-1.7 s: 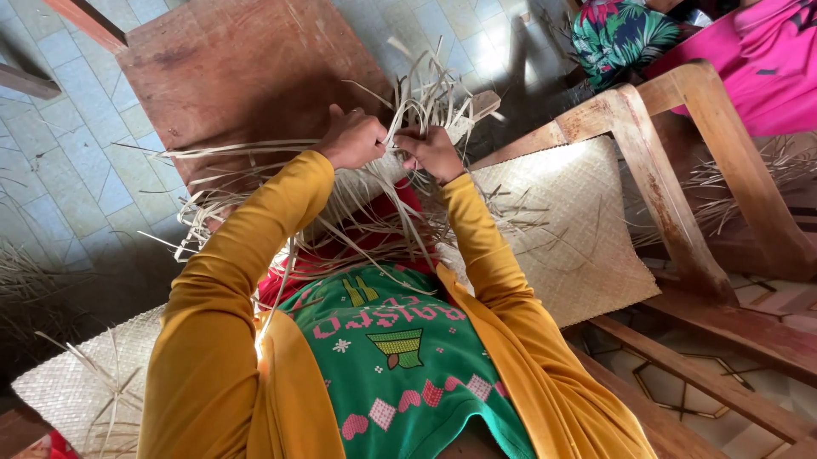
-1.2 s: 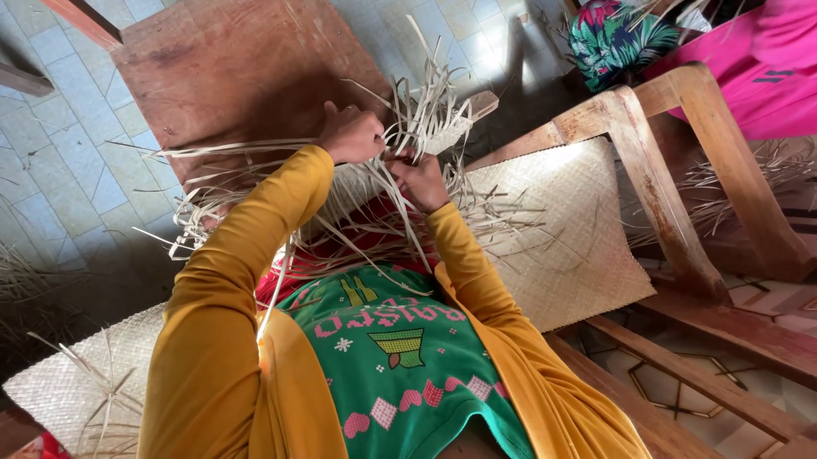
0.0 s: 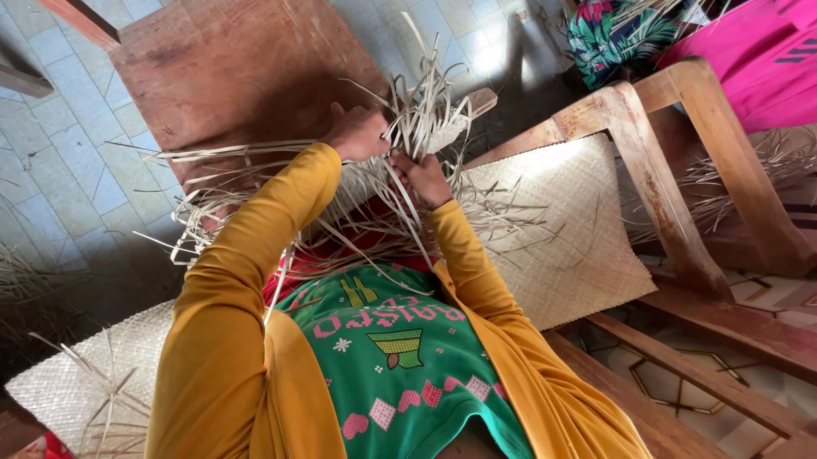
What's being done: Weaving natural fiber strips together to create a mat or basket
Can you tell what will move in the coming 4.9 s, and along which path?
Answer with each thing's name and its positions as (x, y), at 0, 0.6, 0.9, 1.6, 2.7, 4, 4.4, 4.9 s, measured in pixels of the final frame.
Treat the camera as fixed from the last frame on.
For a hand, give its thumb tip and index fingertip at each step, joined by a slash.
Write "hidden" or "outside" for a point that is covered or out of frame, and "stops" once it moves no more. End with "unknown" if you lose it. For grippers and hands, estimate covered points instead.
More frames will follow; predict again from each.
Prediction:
left hand: (388, 146)/(378, 147) (386, 149)/(381, 148) (386, 146)/(379, 146) (393, 141)/(383, 143) (395, 141)/(384, 126) (399, 138)/(389, 146) (405, 145)/(395, 135) (409, 148)/(394, 141)
right hand: (389, 153)/(390, 166) (409, 108)/(407, 118) (396, 138)/(400, 136) (384, 172)/(383, 172) (395, 157)/(395, 165) (400, 164)/(403, 167) (410, 141)/(406, 130) (422, 140)/(421, 136)

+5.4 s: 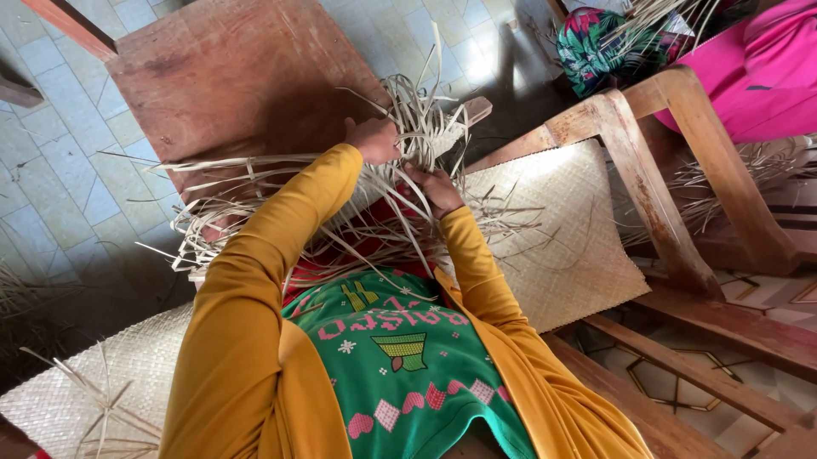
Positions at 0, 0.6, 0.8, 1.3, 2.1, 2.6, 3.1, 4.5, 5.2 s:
left hand: (399, 150)/(391, 150) (394, 152)/(389, 143) (395, 152)/(389, 144) (413, 142)/(392, 146) (411, 146)/(401, 145) (406, 146)/(393, 151) (408, 147)/(396, 149) (403, 148)/(396, 143) (406, 145)/(394, 123)
right hand: (402, 163)/(405, 172) (407, 138)/(415, 141) (400, 144)/(409, 152) (404, 169)/(408, 179) (416, 138)/(413, 124) (414, 162)/(425, 154) (401, 163)/(405, 163) (417, 136)/(423, 142) (409, 174)/(411, 169)

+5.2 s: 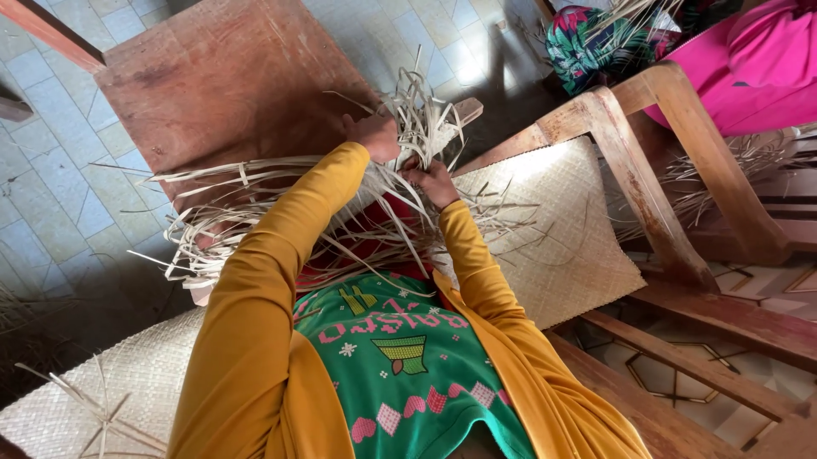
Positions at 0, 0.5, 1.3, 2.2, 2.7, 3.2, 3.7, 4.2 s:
left hand: (396, 145)/(384, 123) (399, 151)/(394, 149) (408, 149)/(410, 151) (442, 160)/(481, 118) (433, 91)/(429, 61) (455, 25)/(451, 38) (466, 146)/(471, 140) (458, 208)/(470, 171)
right hand: (400, 173)/(403, 168) (451, 139)/(496, 125) (439, 176)/(454, 154) (450, 160)/(461, 156) (444, 175)/(456, 186) (460, 165)/(469, 174) (461, 157)/(470, 163) (433, 196)/(439, 199)

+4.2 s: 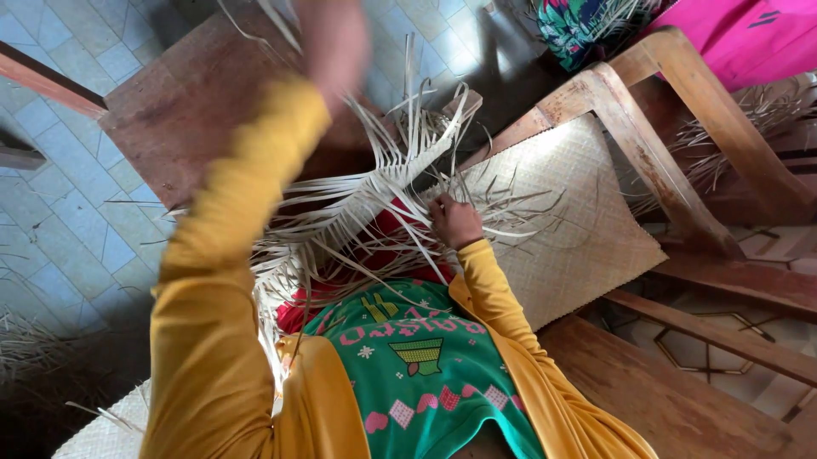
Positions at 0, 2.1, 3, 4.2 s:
partly woven fiber mat with loose strips: (357, 204) (336, 218) (344, 214) (342, 228)
right hand: (430, 205)/(437, 206) (389, 149)/(380, 130) (453, 154)/(411, 141) (438, 145)/(402, 144)

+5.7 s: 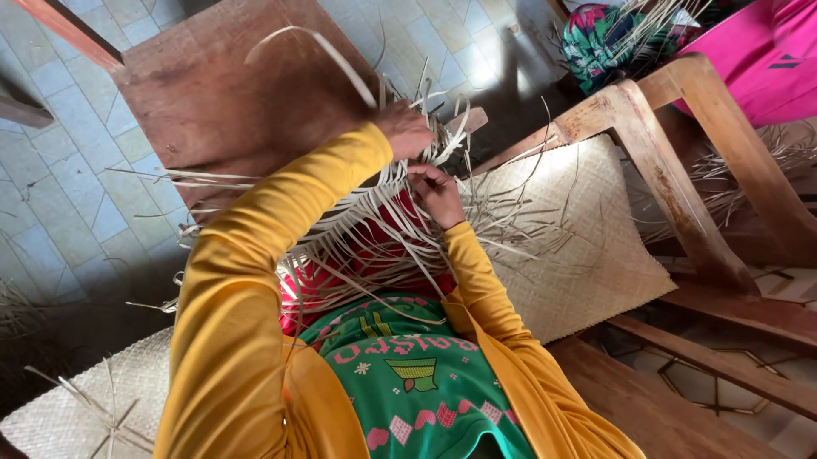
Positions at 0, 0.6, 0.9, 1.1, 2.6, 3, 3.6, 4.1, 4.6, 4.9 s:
left hand: (418, 148)/(409, 149) (395, 143)/(394, 147) (415, 140)/(411, 138) (411, 143)/(406, 133) (269, 176)/(280, 180) (360, 168)/(365, 158) (418, 188)/(409, 182) (362, 174)/(364, 182) stops
right hand: (410, 177)/(404, 169) (419, 167)/(414, 157) (407, 172)/(417, 178) (417, 175)/(417, 175) (401, 182)/(402, 180) (402, 175)/(401, 160) (399, 154)/(395, 166) (397, 154)/(399, 148) (374, 163)/(376, 158) (370, 161)/(374, 154)

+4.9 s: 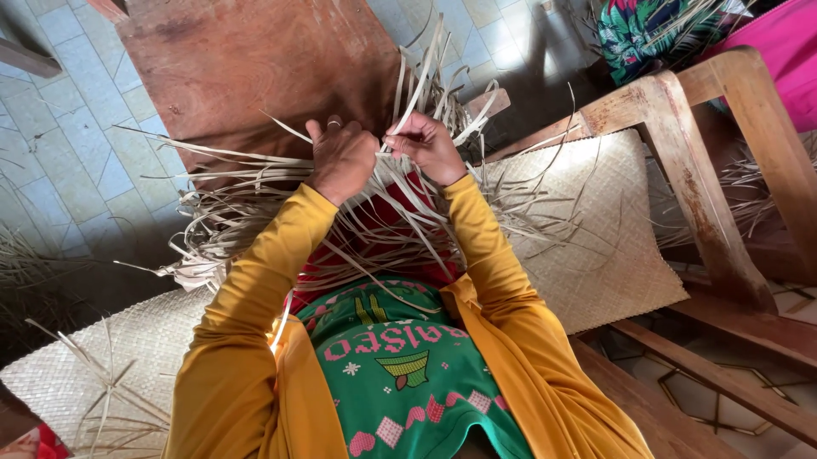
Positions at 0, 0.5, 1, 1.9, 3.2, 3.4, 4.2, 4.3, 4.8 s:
left hand: (368, 155)/(369, 161) (368, 147)/(370, 156) (368, 149)/(371, 155) (377, 163)/(374, 170) (383, 148)/(379, 155) (382, 150)/(375, 155) (383, 161)/(380, 165) (384, 157)/(381, 163) (387, 148)/(381, 154)
right hand: (383, 140)/(387, 134) (377, 173)/(378, 166) (447, 166)/(443, 150) (394, 149)/(392, 160) (384, 160)/(390, 154) (407, 144)/(411, 134) (417, 114)/(417, 117) (408, 126)/(410, 130) (393, 159)/(399, 167)

